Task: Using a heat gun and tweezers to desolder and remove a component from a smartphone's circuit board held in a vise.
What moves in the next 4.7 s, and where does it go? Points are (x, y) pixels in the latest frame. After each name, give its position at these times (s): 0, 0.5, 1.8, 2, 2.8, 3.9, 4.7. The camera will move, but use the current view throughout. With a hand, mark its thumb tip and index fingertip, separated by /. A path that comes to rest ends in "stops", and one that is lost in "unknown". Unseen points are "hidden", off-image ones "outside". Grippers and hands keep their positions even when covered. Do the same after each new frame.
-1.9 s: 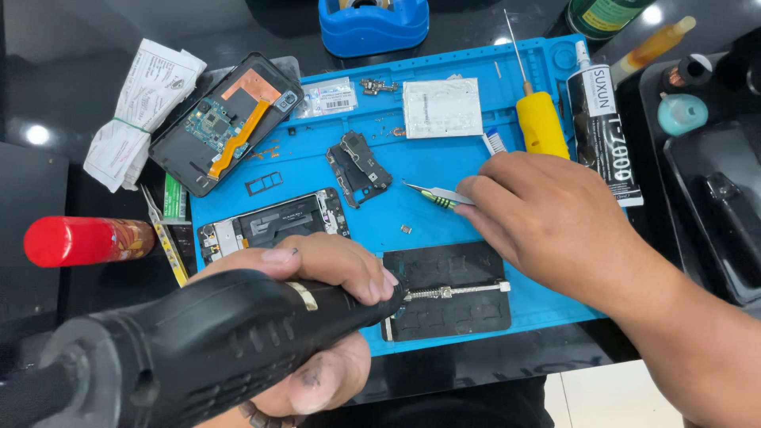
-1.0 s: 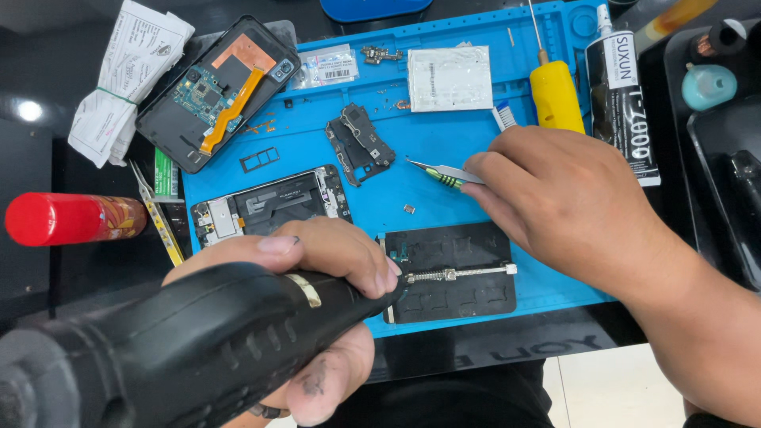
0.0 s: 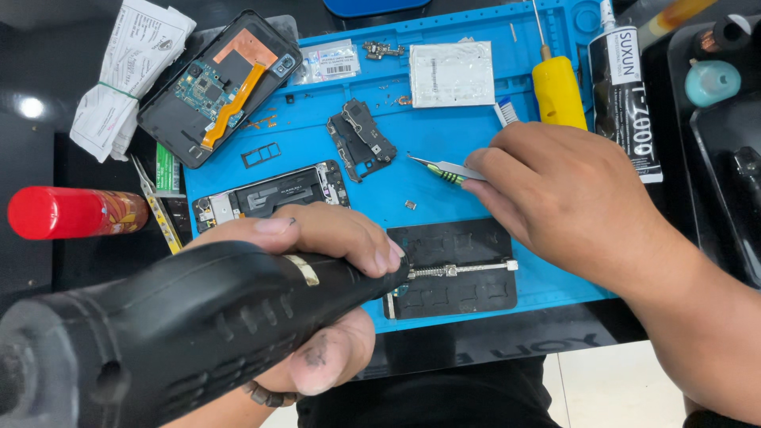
left hand: (316, 384)/(280, 244) (277, 241)/(359, 276) (342, 372)/(283, 234) (313, 392)/(285, 248) (304, 387)/(285, 248) (316, 362)/(262, 246) (306, 393)/(282, 244)

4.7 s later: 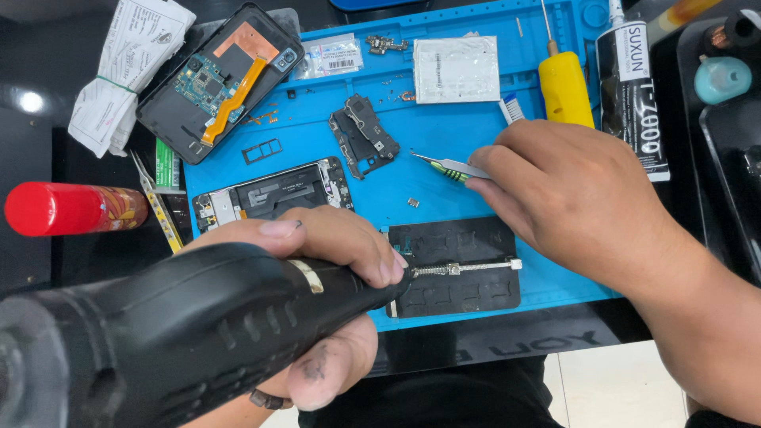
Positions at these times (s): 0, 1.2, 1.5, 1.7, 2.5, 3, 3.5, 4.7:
left hand: (312, 402)/(285, 245) (318, 379)/(280, 247) (313, 384)/(282, 243) (305, 390)/(277, 245) (314, 400)/(291, 246) (325, 373)/(276, 231) (310, 368)/(265, 245) (318, 380)/(278, 238)

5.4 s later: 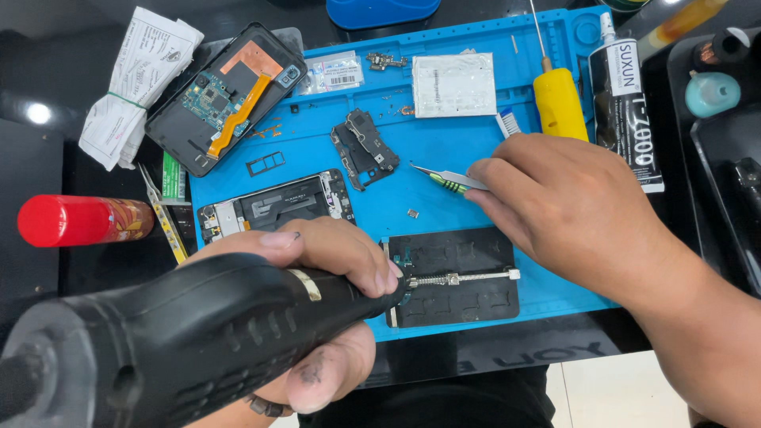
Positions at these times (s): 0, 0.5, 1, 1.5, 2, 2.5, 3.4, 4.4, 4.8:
left hand: (310, 399)/(286, 259) (307, 394)/(287, 259) (314, 386)/(287, 253) (321, 385)/(271, 261) (306, 401)/(284, 260) (325, 358)/(316, 254) (307, 399)/(280, 261) (317, 394)/(295, 262) (306, 397)/(278, 262)

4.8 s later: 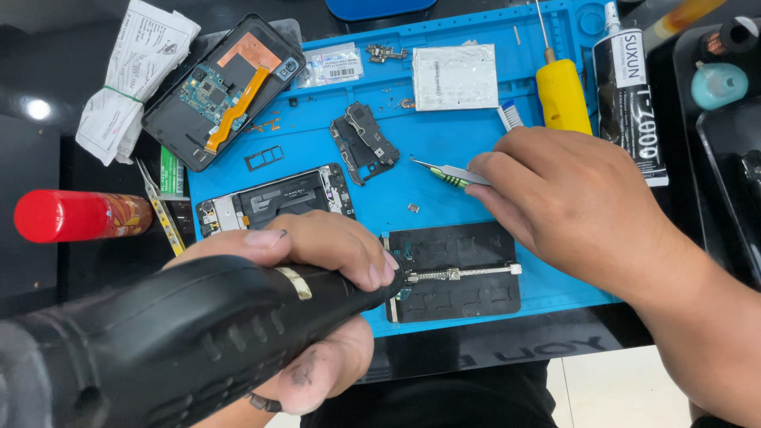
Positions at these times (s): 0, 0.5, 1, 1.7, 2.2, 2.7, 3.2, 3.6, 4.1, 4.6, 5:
left hand: (302, 396)/(273, 258) (306, 388)/(273, 258) (290, 255)/(370, 282) (311, 378)/(288, 243) (315, 391)/(289, 255) (301, 392)/(287, 246) (322, 383)/(274, 257) (308, 384)/(272, 258) (307, 343)/(314, 249) (317, 398)/(271, 252) (320, 399)/(276, 250)

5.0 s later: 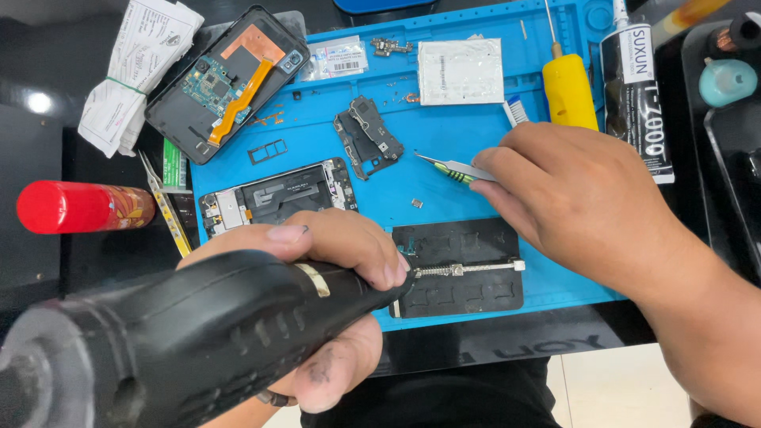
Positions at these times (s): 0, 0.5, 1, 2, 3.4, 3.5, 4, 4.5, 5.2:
left hand: (331, 390)/(286, 240) (327, 380)/(269, 245) (314, 384)/(271, 243) (319, 379)/(285, 251) (335, 382)/(283, 247) (323, 377)/(281, 248) (321, 384)/(287, 247) (331, 363)/(286, 247) (323, 376)/(273, 248)

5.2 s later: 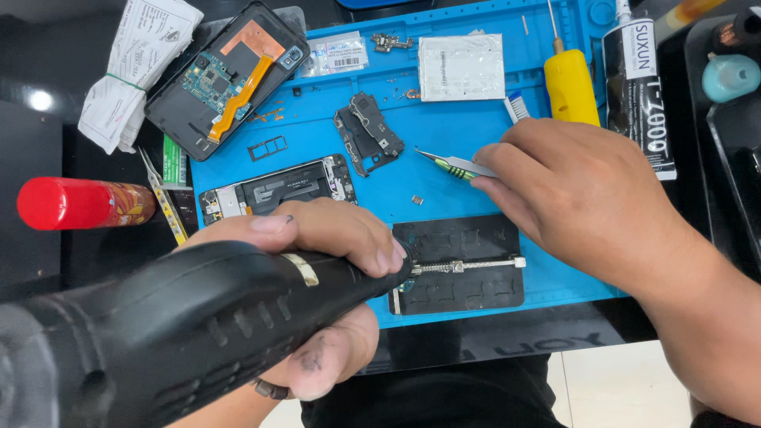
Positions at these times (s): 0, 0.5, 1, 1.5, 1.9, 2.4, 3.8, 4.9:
black heat gun: (199, 322) (128, 299) (105, 190) (103, 183) (128, 197) (146, 200) (142, 206) (126, 225)
silver tweezers: (472, 166) (456, 167) (454, 183) (435, 181) (451, 184) (450, 189) (457, 187) (461, 187)
small metal charging connector: (417, 200) (417, 200) (417, 200) (417, 200) (417, 200) (417, 203) (425, 200) (435, 196)
left hand: (321, 370)/(270, 241) (183, 375)/(157, 210) (121, 241)/(110, 118) (79, 234)/(216, 164) (247, 259)/(153, 134) (226, 248)/(191, 158) (185, 271)/(202, 160) (172, 282)/(223, 182)
right hand: (478, 185)/(493, 171) (478, 186)/(483, 169) (470, 200)/(480, 186) (451, 194)/(460, 181) (466, 195)/(479, 184) (466, 200)/(477, 189) (482, 199)/(490, 183) (484, 196)/(494, 185)

